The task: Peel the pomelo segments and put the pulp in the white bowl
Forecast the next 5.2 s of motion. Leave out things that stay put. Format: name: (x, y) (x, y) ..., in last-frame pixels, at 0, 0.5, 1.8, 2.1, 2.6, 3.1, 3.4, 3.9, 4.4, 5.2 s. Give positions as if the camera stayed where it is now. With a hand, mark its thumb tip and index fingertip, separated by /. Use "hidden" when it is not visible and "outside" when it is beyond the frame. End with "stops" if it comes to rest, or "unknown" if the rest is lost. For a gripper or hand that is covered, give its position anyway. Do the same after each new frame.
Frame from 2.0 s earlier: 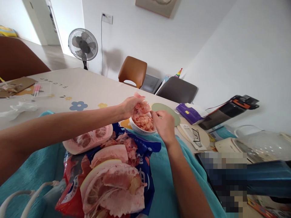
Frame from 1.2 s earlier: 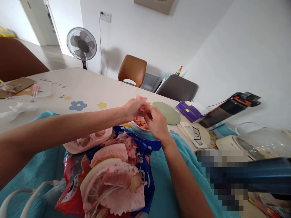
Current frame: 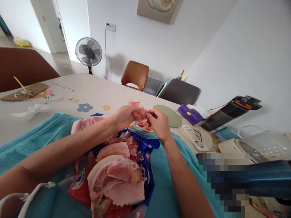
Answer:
right hand: (145, 112)/(144, 114) (141, 116)/(138, 115) (151, 115)/(150, 119) (156, 109)/(154, 110) (146, 114)/(144, 113) (153, 110)/(154, 111) (153, 113)/(151, 113) (149, 114)/(148, 116) (146, 113)/(143, 112) (157, 111)/(158, 111)

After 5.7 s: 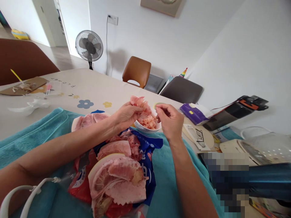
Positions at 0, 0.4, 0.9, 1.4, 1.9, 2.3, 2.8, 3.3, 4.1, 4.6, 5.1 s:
left hand: (145, 109)/(144, 104) (147, 110)/(148, 106) (147, 108)/(146, 106) (146, 111)/(146, 108) (148, 115)/(148, 111) (154, 112)/(150, 110) (149, 108)/(148, 110) (146, 108)/(145, 108) (149, 106)/(149, 110) (149, 106)/(150, 109) (147, 104)/(149, 104)
right hand: (156, 108)/(154, 107) (148, 114)/(149, 113) (152, 110)/(153, 109) (155, 108)/(157, 109) (156, 109)/(153, 109) (150, 109)/(148, 112) (156, 108)/(155, 108) (156, 109)/(152, 108) (153, 111)/(153, 110) (150, 107)/(152, 111) (153, 107)/(154, 109)

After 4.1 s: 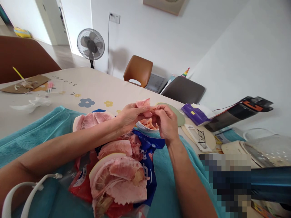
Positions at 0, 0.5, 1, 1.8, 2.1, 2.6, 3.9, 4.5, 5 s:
pink pomelo segment with membrane: (145, 108) (145, 108) (146, 106) (146, 108) (146, 108) (145, 104) (144, 111) (147, 108) (151, 111)
left hand: (151, 106)/(151, 110) (152, 106)/(152, 108) (150, 103)/(152, 104) (150, 104)/(149, 106) (148, 105)/(151, 106) (148, 102)/(147, 105) (151, 105)/(148, 106) (154, 106)/(152, 107) (153, 103)/(152, 105)
right hand: (155, 111)/(156, 110) (152, 107)/(154, 111) (155, 107)/(157, 109) (154, 109)/(156, 113) (156, 109)/(156, 111) (162, 107)/(164, 110) (158, 107)/(156, 108) (152, 113)/(151, 113) (156, 109)/(156, 110)

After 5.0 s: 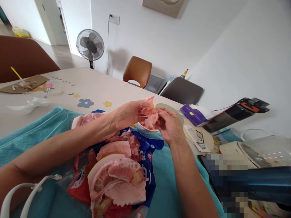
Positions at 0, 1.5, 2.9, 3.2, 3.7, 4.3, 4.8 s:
pink pomelo segment with membrane: (150, 111) (144, 109) (145, 110) (145, 109) (147, 110) (144, 110) (143, 108)
left hand: (152, 104)/(151, 106) (150, 108)/(144, 107) (150, 110)/(144, 108) (148, 109)/(142, 107) (146, 110)/(142, 106) (144, 109)/(143, 105) (147, 107)/(143, 106)
right hand: (154, 110)/(155, 111) (157, 107)/(154, 104) (154, 110)/(153, 109) (157, 108)/(158, 106) (158, 110)/(157, 108) (150, 111)/(151, 110) (151, 110)/(153, 110)

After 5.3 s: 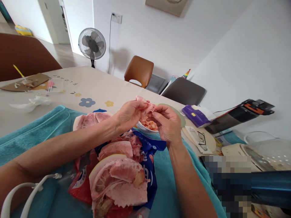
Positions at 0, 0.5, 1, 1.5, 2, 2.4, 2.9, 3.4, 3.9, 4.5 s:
pink pomelo segment with membrane: (146, 107) (145, 108) (147, 110) (150, 110) (147, 110) (147, 107) (150, 109) (146, 106) (150, 112) (149, 113)
left hand: (148, 106)/(145, 104) (151, 110)/(147, 107) (146, 106)/(142, 103) (145, 106)/(144, 102) (147, 109)/(146, 105) (155, 112)/(151, 108) (156, 110)/(150, 108) (156, 112)/(149, 107) (154, 114)/(147, 110) (154, 114)/(148, 112)
right hand: (153, 112)/(156, 110) (151, 115)/(153, 114) (158, 113)/(159, 113) (156, 113)/(154, 115) (157, 112)/(154, 108) (156, 113)/(153, 111) (161, 112)/(155, 110) (156, 114)/(152, 112) (161, 108)/(155, 111) (155, 113)/(156, 114)

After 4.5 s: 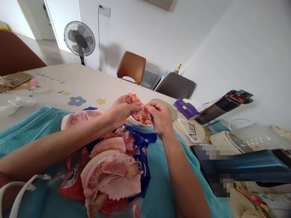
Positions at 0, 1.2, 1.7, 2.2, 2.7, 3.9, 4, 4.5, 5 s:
left hand: (144, 107)/(138, 106) (139, 109)/(137, 104) (138, 109)/(137, 104) (141, 107)/(135, 102) (141, 106)/(137, 102) (142, 105)/(138, 100) (145, 107)/(139, 101) (145, 111)/(140, 108) (145, 108)/(139, 106)
right hand: (145, 106)/(146, 108) (146, 109)/(143, 110) (149, 105)/(148, 110) (140, 106)/(140, 102) (143, 105)/(142, 106) (144, 103)/(145, 102) (139, 105)/(141, 103) (145, 109)/(143, 109) (143, 106)/(143, 107)

